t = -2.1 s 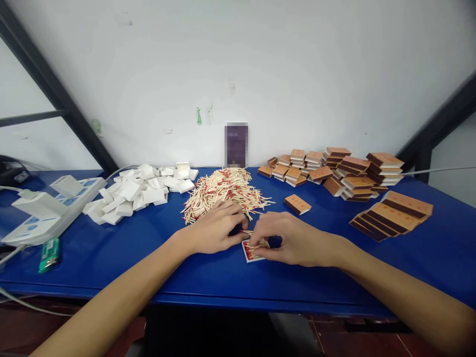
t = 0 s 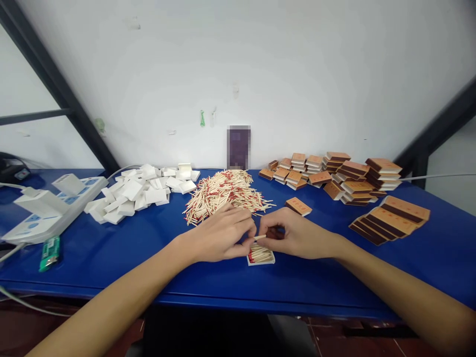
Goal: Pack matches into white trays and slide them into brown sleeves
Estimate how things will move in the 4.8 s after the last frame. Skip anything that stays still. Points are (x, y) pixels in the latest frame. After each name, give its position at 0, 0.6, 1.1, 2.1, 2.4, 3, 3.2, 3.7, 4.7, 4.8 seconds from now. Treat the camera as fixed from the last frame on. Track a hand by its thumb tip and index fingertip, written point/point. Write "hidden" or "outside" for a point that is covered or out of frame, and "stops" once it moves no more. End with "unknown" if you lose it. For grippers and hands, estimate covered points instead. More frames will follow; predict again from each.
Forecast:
few red-tipped matches: (259, 238) (260, 249) hidden hidden hidden hidden hidden hidden hidden hidden
left hand: (252, 240)/(249, 239) (252, 268)/(245, 246) (247, 259)/(246, 245) (259, 257)/(243, 248) (250, 242)/(243, 244) (239, 244)/(243, 243) (243, 249)/(242, 244) (252, 251)/(241, 246) (239, 220)/(243, 218) (239, 220)/(242, 218)
right hand: (256, 242)/(264, 248) (265, 256)/(265, 255) (262, 260)/(265, 256) (257, 256)/(259, 254) (260, 229)/(262, 237) (261, 239)/(262, 236) (262, 268)/(266, 244) (268, 230)/(264, 228) (264, 223)/(265, 227) (265, 226)/(268, 230)

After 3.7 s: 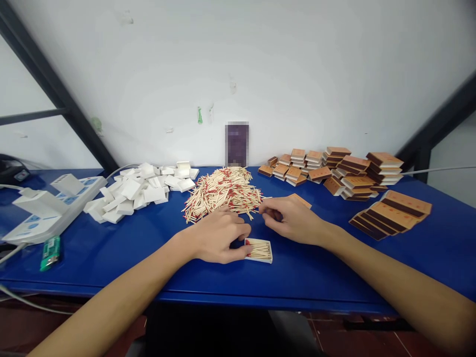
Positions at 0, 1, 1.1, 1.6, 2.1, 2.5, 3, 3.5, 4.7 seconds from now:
small bunch of matches: hidden (250, 218) (250, 222) (253, 227) (254, 228) (257, 229) (259, 226) (262, 226) (256, 245)
left hand: (250, 248)/(239, 243) (238, 217)/(241, 215) (238, 217)/(241, 215) (241, 226)/(247, 226) (250, 233)/(248, 227) (243, 228)/(243, 231) (244, 225)/(241, 229) (249, 245)/(248, 247) (253, 256)/(243, 240)
right hand: (266, 226)/(263, 225) (262, 220)/(264, 224) (264, 222)/(267, 226) (268, 228)/(273, 230) (265, 229)/(264, 230) (270, 231)/(270, 231) (272, 230)/(274, 230) (273, 230)/(274, 230) (262, 252)/(262, 250)

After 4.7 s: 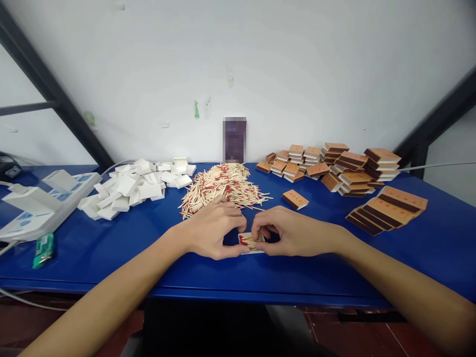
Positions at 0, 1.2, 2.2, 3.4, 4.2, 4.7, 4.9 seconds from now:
white matchbox tray: (252, 243) (252, 240) (250, 236) (249, 234) stops
brown matchbox sleeve: (295, 199) hidden (279, 239) (281, 236) (271, 234) (266, 231) (261, 232)
left hand: (249, 252)/(240, 237) (246, 254)/(243, 235) (249, 245)/(251, 236) (248, 244)/(249, 234) (248, 251)/(253, 230) stops
right hand: (258, 249)/(258, 246) (279, 192)/(288, 196) (283, 256)/(274, 234) (285, 257)/(264, 228) (271, 249)/(259, 226) (265, 244)/(257, 227) (261, 245)/(256, 228)

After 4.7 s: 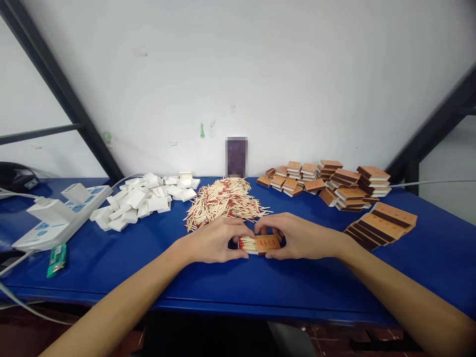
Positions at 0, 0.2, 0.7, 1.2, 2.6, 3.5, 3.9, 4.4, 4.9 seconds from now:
brown matchbox sleeve: (268, 244) (263, 244) (255, 247) (347, 227) hidden hidden hidden hidden hidden
left hand: (248, 257)/(252, 241) (250, 257)/(254, 241) (255, 267)/(239, 247) (242, 251)/(224, 249) (162, 212)/(169, 199) (254, 257)/(244, 258) (221, 209)/(226, 211) (220, 217)/(223, 220) (222, 215)/(227, 216)
right hand: (267, 256)/(259, 239) (263, 257)/(258, 241) (253, 262)/(250, 246) (338, 234)/(330, 218) (254, 213)/(266, 223) (282, 190)/(277, 177) (287, 190)/(287, 191) (285, 206)/(282, 206) (259, 224)/(263, 222)

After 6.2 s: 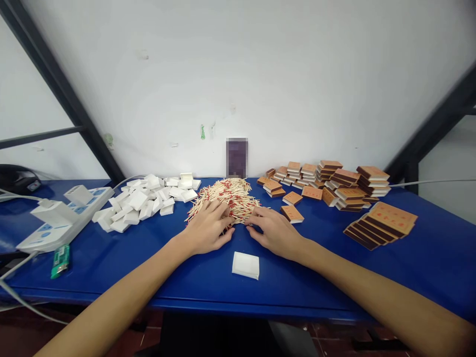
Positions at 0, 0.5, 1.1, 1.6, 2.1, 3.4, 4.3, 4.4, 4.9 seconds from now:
small bunch of matches: hidden hidden hidden (246, 230) (250, 237) (252, 240) stops
left hand: (234, 229)/(235, 222) (235, 233)/(240, 228) (233, 235)/(237, 227) (236, 244)/(244, 232) (236, 243)/(244, 239) (238, 238)/(242, 232) (238, 239)/(246, 237) (237, 241)/(246, 242) (240, 243)/(248, 244)
right hand: (249, 226)/(247, 228) (250, 224)/(246, 224) (249, 224)/(247, 225) (249, 228)/(240, 227) (253, 231)/(243, 234) (262, 236)/(264, 238) (254, 231)/(250, 236) (255, 235)/(249, 239) (258, 239)/(252, 241)

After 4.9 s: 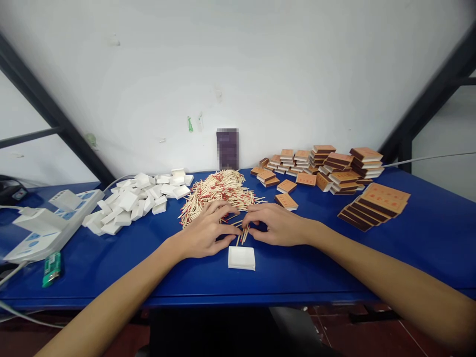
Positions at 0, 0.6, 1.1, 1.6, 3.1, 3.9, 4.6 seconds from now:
left hand: (234, 237)/(242, 237) (237, 235)/(232, 234) (234, 229)/(231, 231) (233, 226)/(233, 225) (238, 231)/(241, 229) (228, 212)/(224, 218) (235, 234)/(242, 226)
right hand: (252, 231)/(246, 233) (256, 234)/(251, 235) (259, 224)/(253, 230) (254, 227)/(251, 229) (257, 210)/(256, 212) (240, 222)/(232, 217) (264, 236)/(266, 237)

